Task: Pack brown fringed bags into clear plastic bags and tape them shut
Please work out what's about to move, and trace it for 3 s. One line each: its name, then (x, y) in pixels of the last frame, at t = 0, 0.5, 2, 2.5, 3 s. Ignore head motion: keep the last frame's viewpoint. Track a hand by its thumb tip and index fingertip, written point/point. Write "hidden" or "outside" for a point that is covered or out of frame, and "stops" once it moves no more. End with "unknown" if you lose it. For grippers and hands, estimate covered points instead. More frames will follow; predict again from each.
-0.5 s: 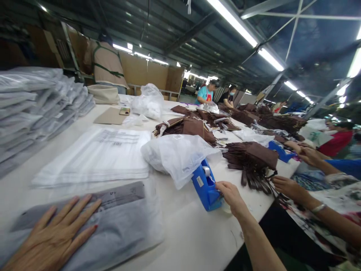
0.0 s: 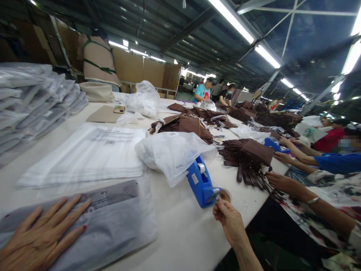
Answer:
clear plastic bag with brown fringed bag inside: hidden (76, 242) hidden (67, 247) (51, 259)
strip of clear tape: (217, 196) (146, 228) hidden hidden hidden
strip of clear tape: hidden hidden (211, 187) (214, 203) hidden
right hand: (218, 200)/(216, 206) (149, 233)/(152, 239) (212, 184)/(214, 187) (215, 207)/(216, 208) unknown

